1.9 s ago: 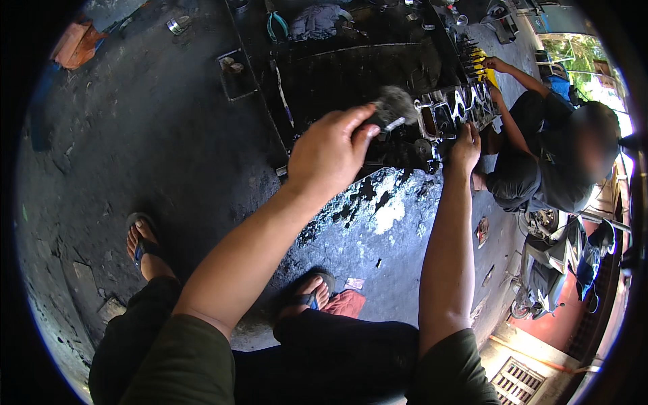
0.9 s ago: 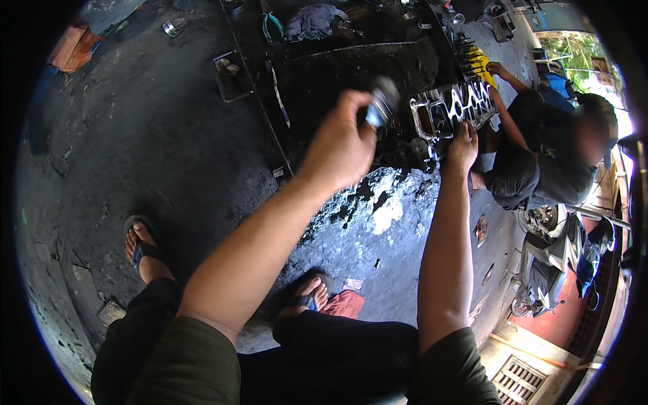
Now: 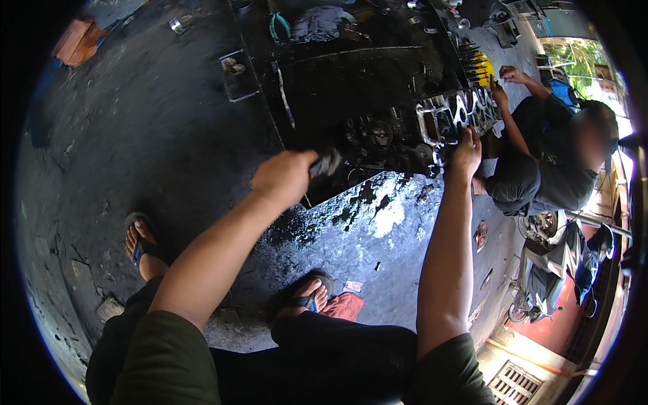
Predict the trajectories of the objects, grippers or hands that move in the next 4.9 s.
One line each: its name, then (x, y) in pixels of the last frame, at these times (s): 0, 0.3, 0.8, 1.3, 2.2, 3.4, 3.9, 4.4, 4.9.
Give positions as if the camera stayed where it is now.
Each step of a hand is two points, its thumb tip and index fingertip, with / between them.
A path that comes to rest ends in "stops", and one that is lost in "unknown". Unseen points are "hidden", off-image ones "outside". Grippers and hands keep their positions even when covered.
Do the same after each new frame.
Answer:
green-handled paintbrush: (322, 165) (329, 128) (357, 113) (369, 114) (375, 113) (358, 108) (346, 112) (355, 111) (361, 118)
left hand: (308, 171)/(316, 157) (318, 144)/(319, 128) (343, 124)/(349, 105) (351, 128)/(356, 109) (355, 131)/(355, 119) (349, 124)/(350, 112) (340, 124)/(341, 114) (345, 136)/(345, 111) (344, 139)/(347, 119)

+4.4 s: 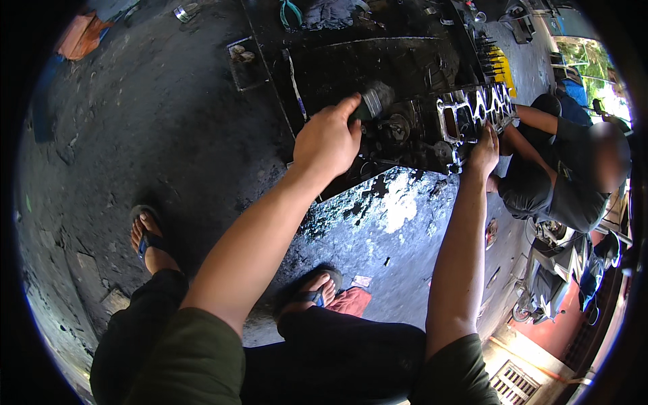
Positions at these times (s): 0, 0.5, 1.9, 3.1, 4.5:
green-handled paintbrush: (371, 103) (377, 111) (378, 109) (346, 130) (363, 124)
left hand: (359, 129)/(359, 102) (358, 132)/(361, 111) (352, 119)/(360, 118) (333, 146)/(334, 137) (360, 133)/(359, 119)

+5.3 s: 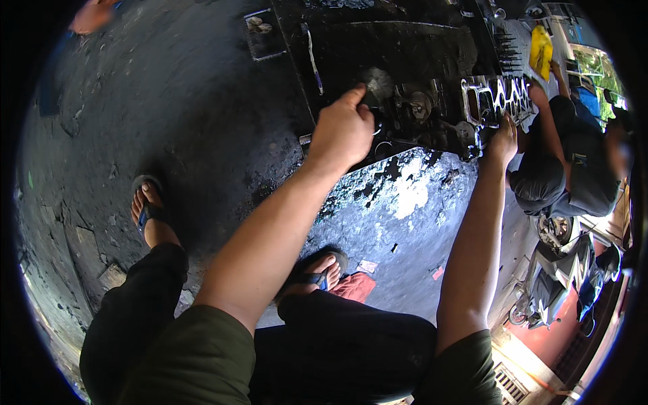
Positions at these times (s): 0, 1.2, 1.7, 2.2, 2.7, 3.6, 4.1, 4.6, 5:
green-handled paintbrush: (372, 89) (392, 115) (403, 113) (346, 115) (395, 119) (396, 122) (394, 115) (345, 111) (397, 92)
left hand: (360, 113)/(357, 94) (372, 138)/(383, 120) (382, 132)/(394, 116) (338, 131)/(340, 133) (382, 127)/(392, 122) (369, 135)/(380, 122) (378, 126)/(390, 117) (329, 122)/(331, 121) (383, 100)/(386, 86)

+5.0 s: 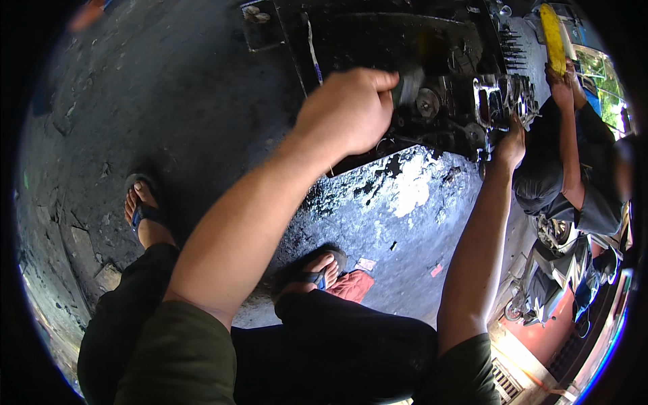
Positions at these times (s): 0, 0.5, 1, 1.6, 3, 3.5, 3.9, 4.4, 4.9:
green-handled paintbrush: (403, 88) (429, 77) (362, 110) (379, 103) (384, 130) (380, 132) (392, 134) (394, 134) (379, 134)
left hand: (388, 96)/(391, 81) (399, 95)/(401, 75) (344, 126)/(346, 107) (377, 113)/(373, 96) (391, 175)/(379, 145) (382, 166)/(369, 135) (396, 178)/(386, 149) (381, 169)/(385, 139) (362, 154)/(370, 137)

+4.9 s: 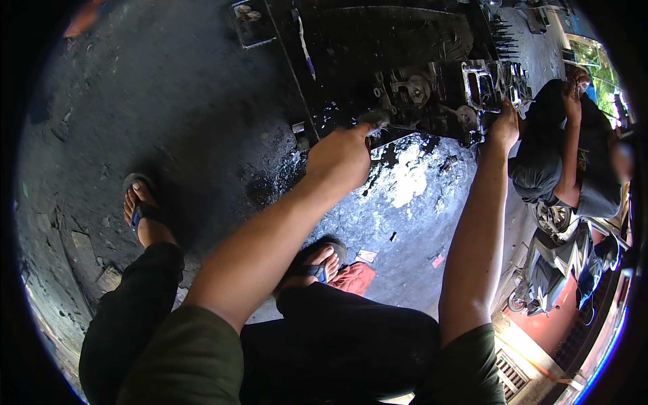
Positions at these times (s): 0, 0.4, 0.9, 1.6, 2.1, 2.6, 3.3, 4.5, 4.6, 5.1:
green-handled paintbrush: (373, 124) (378, 124) (331, 101) (374, 114) (402, 126) (397, 130) (418, 137) (419, 129) (419, 133) (341, 98)
left hand: (356, 144)/(364, 127) (359, 139)/(369, 131) (323, 124)/(332, 116) (345, 121)/(355, 111) (374, 136)/(370, 135) (385, 139)/(376, 145) (401, 149)/(389, 157) (411, 144)/(391, 139) (411, 141)/(391, 137) (322, 123)/(328, 101)

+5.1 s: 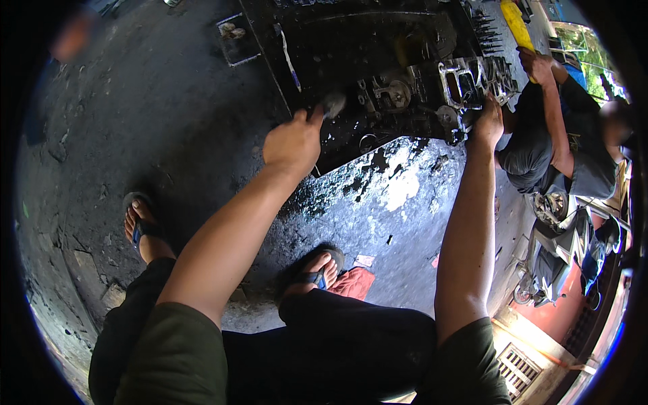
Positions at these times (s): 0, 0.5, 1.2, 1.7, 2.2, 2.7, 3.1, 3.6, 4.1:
green-handled paintbrush: (327, 108) (393, 116) (327, 133) (409, 94) (413, 104) (432, 113) (425, 85) (475, 116) (389, 104)
left hand: (310, 134)/(314, 112) (378, 137)/(385, 108) (313, 147)/(321, 137) (382, 116)/(384, 96) (393, 118)/(398, 98) (388, 139)/(409, 120) (397, 99)/(416, 82) (417, 115)/(450, 105) (369, 126)/(384, 102)

